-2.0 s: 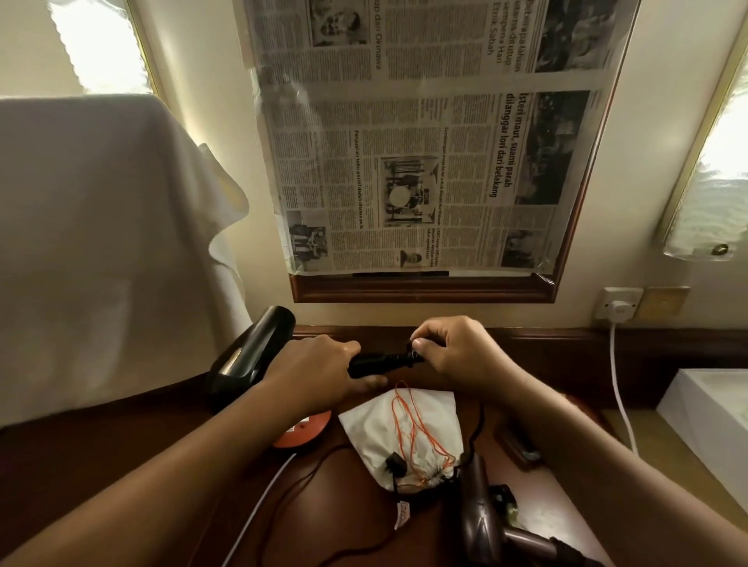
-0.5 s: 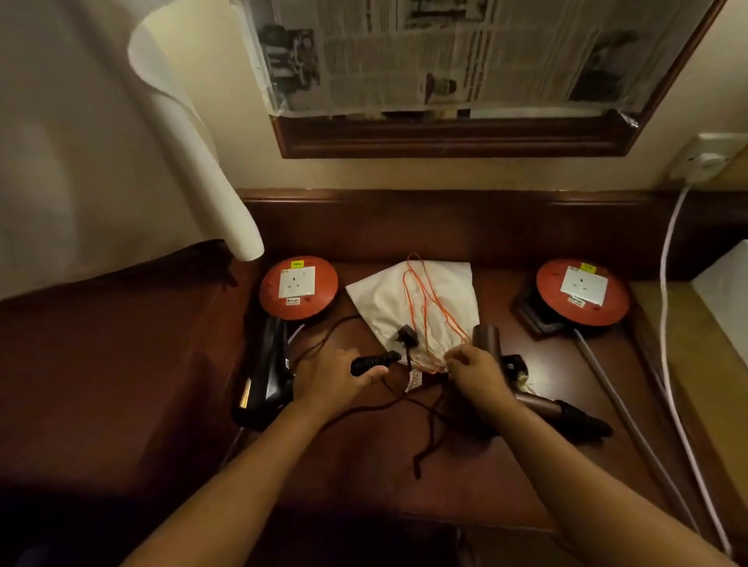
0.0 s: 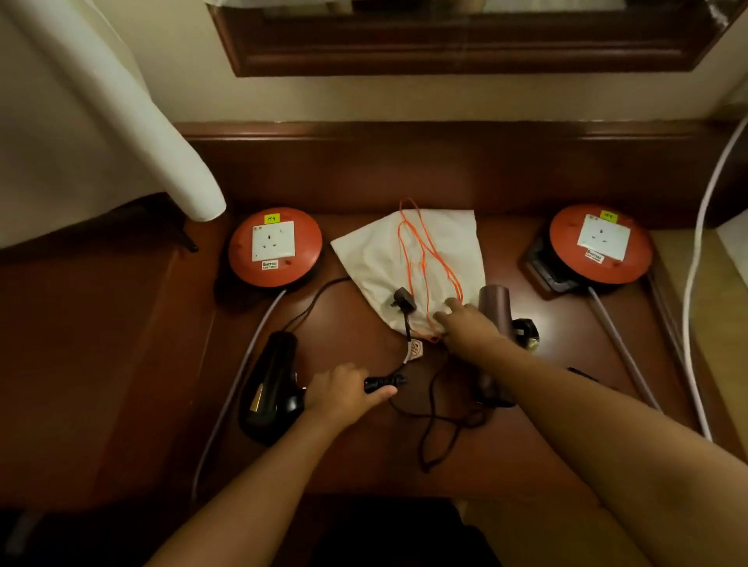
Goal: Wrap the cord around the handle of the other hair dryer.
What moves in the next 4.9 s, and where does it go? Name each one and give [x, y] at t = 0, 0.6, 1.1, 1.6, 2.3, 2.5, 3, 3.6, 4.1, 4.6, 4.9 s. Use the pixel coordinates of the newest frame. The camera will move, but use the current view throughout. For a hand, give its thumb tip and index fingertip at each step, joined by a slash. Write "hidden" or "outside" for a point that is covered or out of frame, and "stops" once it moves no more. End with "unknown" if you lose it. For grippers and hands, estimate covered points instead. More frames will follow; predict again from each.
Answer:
black hair dryer with cord: [286, 392] [278, 391] [253, 404] [246, 416] [274, 379] [274, 378] [268, 386] [240, 305] [205, 74] outside outside
white bag with orange drawstring: [415, 264] [413, 260] [413, 260] [393, 280] [383, 276] [410, 250] [436, 258] stops
left hand: [392, 386]/[359, 383] [380, 382]/[349, 380] [360, 395]/[330, 395] [356, 408]/[327, 406] [374, 364]/[347, 369] [374, 362]/[346, 366] [369, 361]/[341, 367] [411, 289]/[361, 295] [528, 115]/[506, 84] outside outside
right hand: [450, 335]/[437, 310] [421, 335]/[431, 321] [400, 357]/[409, 352] [414, 312]/[426, 320] [415, 273]/[421, 274] [447, 244]/[449, 251] [426, 302]/[438, 279] [402, 311]/[388, 318] [667, 175]/[622, 243] [739, 83]/[709, 181] [719, 49]/[716, 95]

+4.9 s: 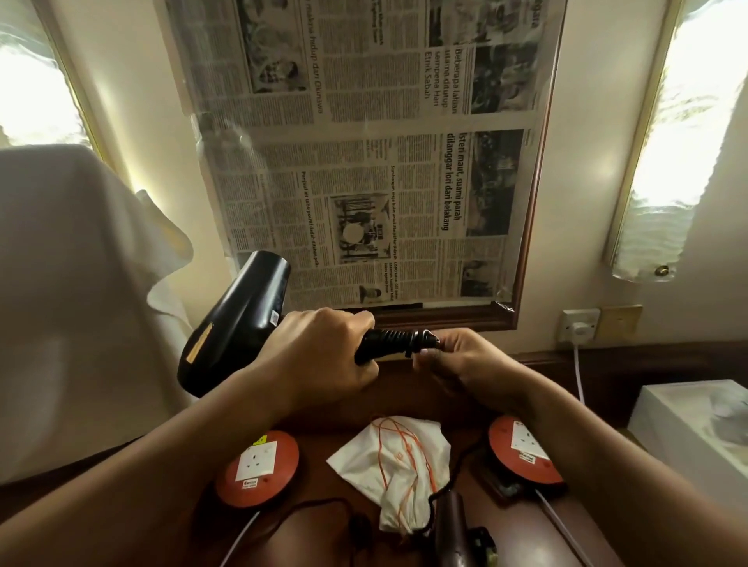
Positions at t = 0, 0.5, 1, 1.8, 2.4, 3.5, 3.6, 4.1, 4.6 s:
black hair dryer with cord: [251, 333] [232, 371] [219, 375] [226, 369] [216, 366] [233, 375] [234, 375] [233, 369] [227, 363]
left hand: [379, 351]/[369, 339] [373, 382]/[363, 359] [355, 366]/[341, 352] [361, 364]/[347, 354] [358, 398]/[343, 381] [370, 366]/[358, 351] [371, 368]/[360, 353] [373, 369]/[359, 360] [370, 374]/[350, 370]
right hand: [415, 354]/[417, 369] [394, 332]/[393, 336] [386, 359]/[373, 356] [373, 407]/[372, 427] [379, 357]/[375, 366] [377, 381]/[374, 402] [380, 385]/[376, 411] [373, 384]/[366, 410] [378, 370]/[373, 390]

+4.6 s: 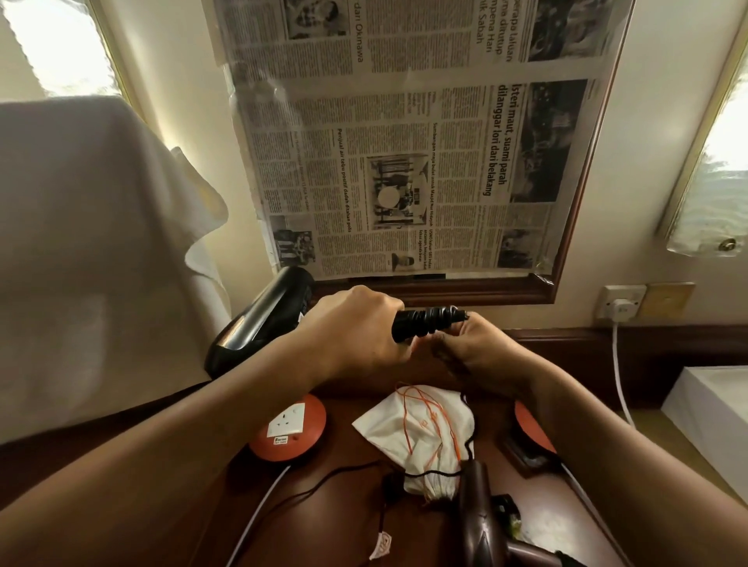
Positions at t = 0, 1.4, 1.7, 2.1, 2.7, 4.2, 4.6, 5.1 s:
black hair dryer with cord: [271, 321] [314, 351] [316, 351] [374, 400] [358, 402] [324, 387] [322, 393] [313, 396]
left hand: [415, 338]/[395, 334] [449, 349]/[431, 336] [462, 352]/[440, 345] [411, 351]/[406, 322] [331, 377]/[344, 389] [297, 365]/[302, 356] [293, 369]/[299, 360] [284, 370]/[292, 365]
right hand: [420, 337]/[415, 356] [460, 339]/[447, 337] [463, 326]/[447, 312] [471, 335]/[455, 321] [465, 355]/[452, 343] [425, 409]/[416, 455] [419, 419]/[414, 446] [424, 391]/[432, 411]

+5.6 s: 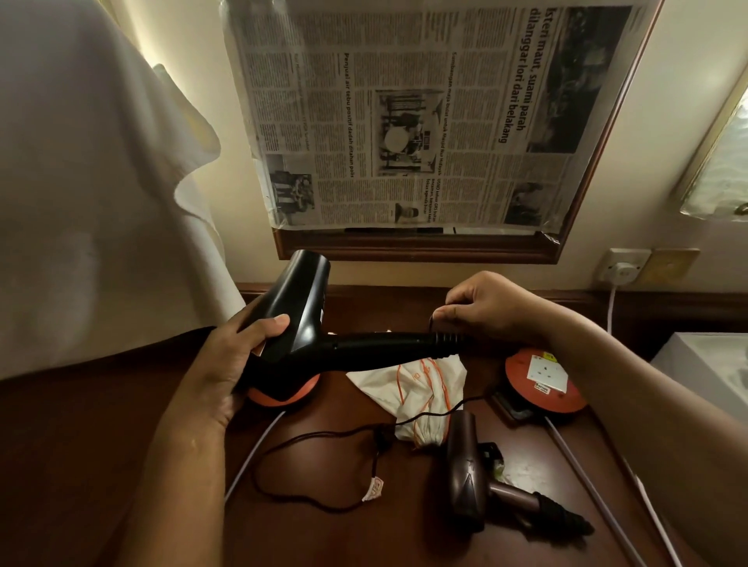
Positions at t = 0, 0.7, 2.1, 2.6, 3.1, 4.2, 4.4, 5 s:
black hair dryer with cord: [313, 343] [315, 334] [303, 322] [306, 325] [309, 332] [309, 320] [309, 323] [305, 325]
left hand: [295, 320]/[292, 295] [295, 309]/[281, 290] [271, 296]/[270, 293] [271, 302]/[280, 300] [276, 301]/[285, 297] [292, 297]/[275, 277] [286, 301]/[268, 281] [280, 304]/[270, 283]
right hand: [433, 309]/[451, 328] [442, 313]/[448, 334] [414, 363]/[403, 391] [416, 344]/[408, 372] [429, 304]/[436, 313] [441, 322]/[421, 318] [428, 344]/[410, 335] [419, 372]/[403, 386]

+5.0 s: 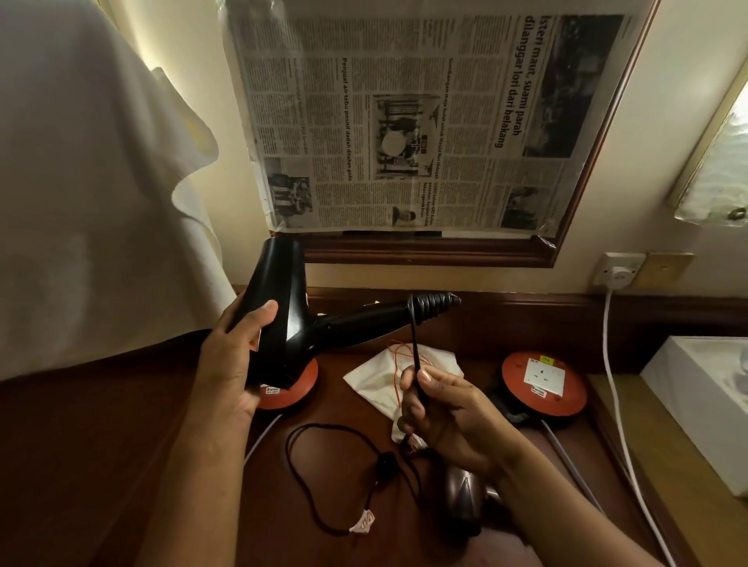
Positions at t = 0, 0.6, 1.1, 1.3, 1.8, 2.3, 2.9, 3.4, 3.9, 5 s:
black hair dryer with cord: [302, 327] [299, 331] [303, 334] [307, 332] [303, 346] [307, 339] [300, 311] [299, 297] [298, 302] [312, 209]
left hand: [277, 306]/[266, 285] [273, 309]/[268, 293] [271, 311]/[280, 300] [271, 305]/[281, 300] [279, 317]/[284, 293] [290, 309]/[277, 289] [280, 286]/[265, 269] [269, 273]/[268, 265] [270, 280]/[269, 271] [274, 175]/[274, 167]
right hand: [415, 375]/[399, 389] [419, 363]/[416, 383] [412, 374]/[393, 379] [412, 350]/[403, 383] [416, 325]/[418, 327] [418, 307]/[419, 313] [417, 318]/[405, 327] [404, 333]/[384, 347] [404, 349]/[409, 368] [423, 277]/[404, 296]

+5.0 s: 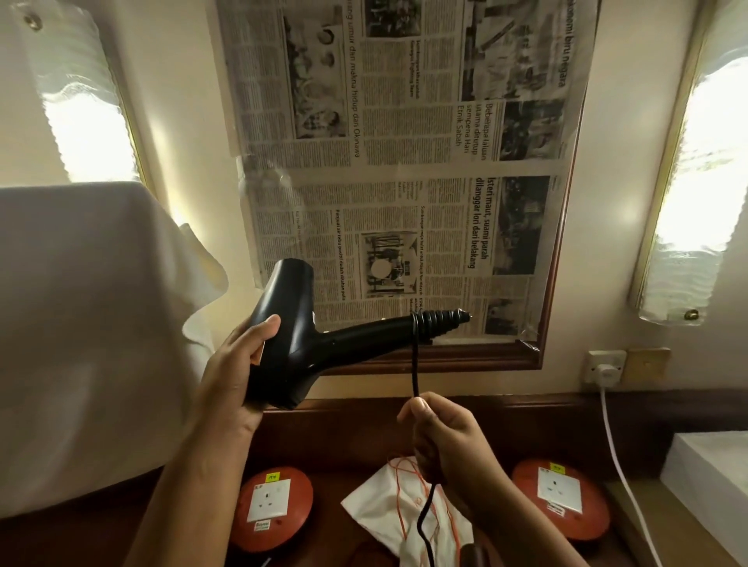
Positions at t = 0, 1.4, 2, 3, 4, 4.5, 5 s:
black hair dryer with cord: [311, 345] [314, 336] [301, 315] [299, 311] [305, 311] [315, 332] [317, 347]
left hand: [279, 319]/[279, 310] [286, 305]/[281, 290] [269, 290]/[261, 283] [262, 283]/[260, 282] [269, 283]/[269, 280] [278, 309]/[287, 301] [295, 319]/[285, 297]
right hand: [413, 401]/[397, 422] [415, 303]/[414, 310] [405, 324]/[410, 359] [406, 369]/[381, 385] [413, 382]/[396, 412] [421, 344]/[426, 352] [405, 318]/[414, 329]

